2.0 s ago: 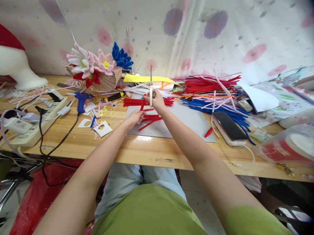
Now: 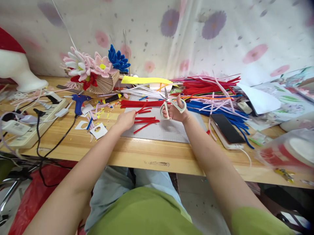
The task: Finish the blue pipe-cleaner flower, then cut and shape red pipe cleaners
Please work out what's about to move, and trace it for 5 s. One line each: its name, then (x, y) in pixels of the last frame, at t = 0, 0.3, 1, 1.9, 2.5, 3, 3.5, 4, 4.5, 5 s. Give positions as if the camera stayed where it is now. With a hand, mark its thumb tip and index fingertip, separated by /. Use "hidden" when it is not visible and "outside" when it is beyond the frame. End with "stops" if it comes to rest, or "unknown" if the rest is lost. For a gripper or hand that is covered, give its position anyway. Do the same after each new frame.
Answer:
white-handled scissors: (168, 103) (174, 105) (177, 103) (187, 95) (168, 86) (155, 96) (151, 97) (161, 98) (161, 95) (149, 107)
red pipe cleaner: hidden hidden hidden (147, 98) (150, 91) (143, 96) (141, 95) (149, 100) (135, 97) (137, 103)
left hand: (136, 116)/(136, 116) (138, 117)/(140, 109) (137, 106)/(138, 105) (139, 99)/(140, 99) (142, 100)/(145, 105) (142, 106)/(145, 106) (143, 105)/(145, 106) (147, 108)/(148, 111) (132, 104)/(135, 107) (134, 108)/(136, 110)
right hand: (175, 93)/(164, 108) (181, 100)/(172, 110) (178, 102)/(175, 108) (177, 100)/(178, 100) (158, 93)/(162, 93) (147, 101)/(150, 100) (143, 104)/(147, 102) (155, 96)/(156, 98) (156, 95)/(155, 101) (153, 100)/(144, 114)

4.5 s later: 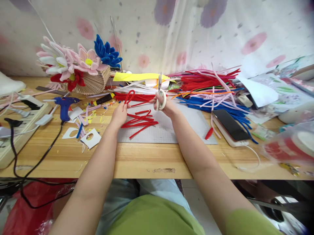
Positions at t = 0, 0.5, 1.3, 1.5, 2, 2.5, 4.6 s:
white-handled scissors: (160, 93) (147, 107) (150, 102) (150, 101) (150, 102) (171, 97) (166, 86)
red pipe cleaner: (130, 96) (133, 103) (142, 103) (142, 104) (140, 105) (140, 110) hidden
left hand: (127, 105)/(131, 108) (129, 109)/(132, 111) (136, 112)/(139, 110) (135, 111)/(139, 110) (134, 111)/(137, 113) (137, 114)/(137, 110) (134, 102)/(138, 104)
right hand: (155, 93)/(153, 100) (151, 99)/(142, 115) (158, 95)/(145, 106) (160, 94)/(146, 105) (157, 94)/(150, 108) (178, 89)/(167, 102) (156, 96)/(160, 92)

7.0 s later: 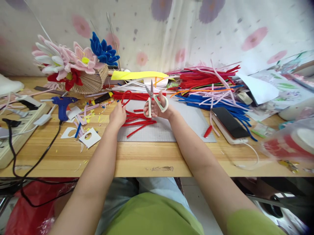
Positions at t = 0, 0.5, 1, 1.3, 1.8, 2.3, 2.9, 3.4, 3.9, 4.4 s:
white-handled scissors: (153, 97) (148, 104) (149, 102) (150, 101) (151, 100) (150, 103) (171, 95) (175, 94) stops
red pipe cleaner: (127, 94) (138, 102) (140, 103) (142, 101) (142, 102) (140, 103) hidden hidden hidden hidden
bunch of short red pipe cleaner pieces: (139, 119) (139, 119) (139, 119) (139, 119) (139, 119) (139, 119) (144, 117) (147, 113) (144, 113) (144, 113)
left hand: (125, 107)/(126, 105) (134, 109)/(135, 111) (134, 107)/(136, 109) (136, 108)/(138, 109) (136, 108)/(139, 111) (132, 108)/(136, 111) (145, 124)/(140, 112) (148, 118)/(148, 110) (145, 100)/(147, 98) (144, 93)/(148, 94)
right hand: (155, 90)/(145, 105) (152, 95)/(141, 110) (153, 95)/(140, 107) (155, 93)/(142, 105) (160, 90)/(146, 104) (156, 93)/(147, 109) (180, 88)/(166, 99) (184, 87)/(172, 95) (182, 87)/(173, 96) (180, 86)/(175, 95)

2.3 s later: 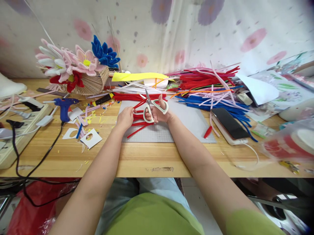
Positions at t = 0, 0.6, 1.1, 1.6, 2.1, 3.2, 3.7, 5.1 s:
white-handled scissors: (150, 104) (170, 96) (175, 95) (177, 94) (177, 94) (166, 90) (148, 99) (147, 109)
red pipe cleaner: hidden hidden hidden hidden hidden (147, 87) (141, 91) (131, 103)
bunch of short red pipe cleaner pieces: (140, 120) (144, 118) (147, 114) (144, 114) stops
left hand: (133, 109)/(136, 112) (145, 125)/(141, 113) (148, 119)/(148, 111) (146, 101)/(147, 99) (144, 94)/(148, 95) (137, 99)/(139, 103) (140, 103)/(143, 105) (130, 105)/(131, 109)
right hand: (156, 94)/(147, 109) (179, 89)/(166, 100) (184, 88)/(171, 96) (181, 88)/(173, 97) (180, 87)/(174, 96) (159, 98)/(162, 96) (141, 109)/(145, 105) (151, 98)/(143, 117)

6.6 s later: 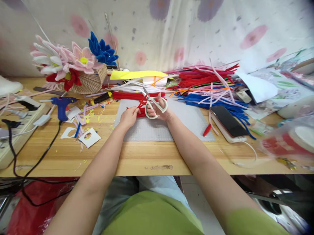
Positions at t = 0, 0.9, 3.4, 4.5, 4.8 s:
white-handled scissors: (150, 100) (174, 92) (170, 83) (158, 93) (152, 100)
red pipe cleaner: hidden hidden (148, 79) (145, 89) (128, 89)
left hand: (138, 109)/(140, 113) (137, 104)/(137, 100) (140, 99)/(145, 103) (142, 110)/(144, 114) (123, 105)/(126, 110)
right hand: (158, 92)/(149, 107) (179, 86)/(170, 96) (159, 91)/(164, 89) (149, 96)/(152, 98) (162, 89)/(150, 105)

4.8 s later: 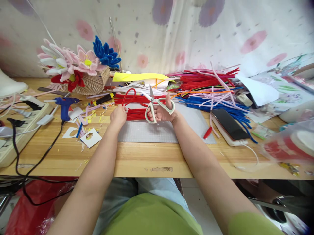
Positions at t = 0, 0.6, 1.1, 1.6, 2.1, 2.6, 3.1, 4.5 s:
white-handled scissors: (154, 102) (155, 101) (154, 101) (155, 101) (157, 99) (157, 99) (171, 95) (174, 95)
red pipe cleaner: (130, 91) (143, 101) (143, 100) (145, 101) (147, 103) (147, 102) (143, 100) hidden
left hand: (124, 106)/(127, 111) (136, 111)/(136, 113) (136, 110)/(136, 113) (138, 111)/(137, 114) (139, 113)/(138, 115) (139, 112)/(139, 114) (134, 109)/(135, 113) (135, 101)/(136, 100)
right hand: (163, 91)/(151, 107) (162, 94)/(147, 106) (161, 95)/(148, 106) (161, 95)/(148, 106) (165, 93)/(151, 104) (168, 92)/(154, 102) (181, 89)/(169, 97) (174, 90)/(169, 99)

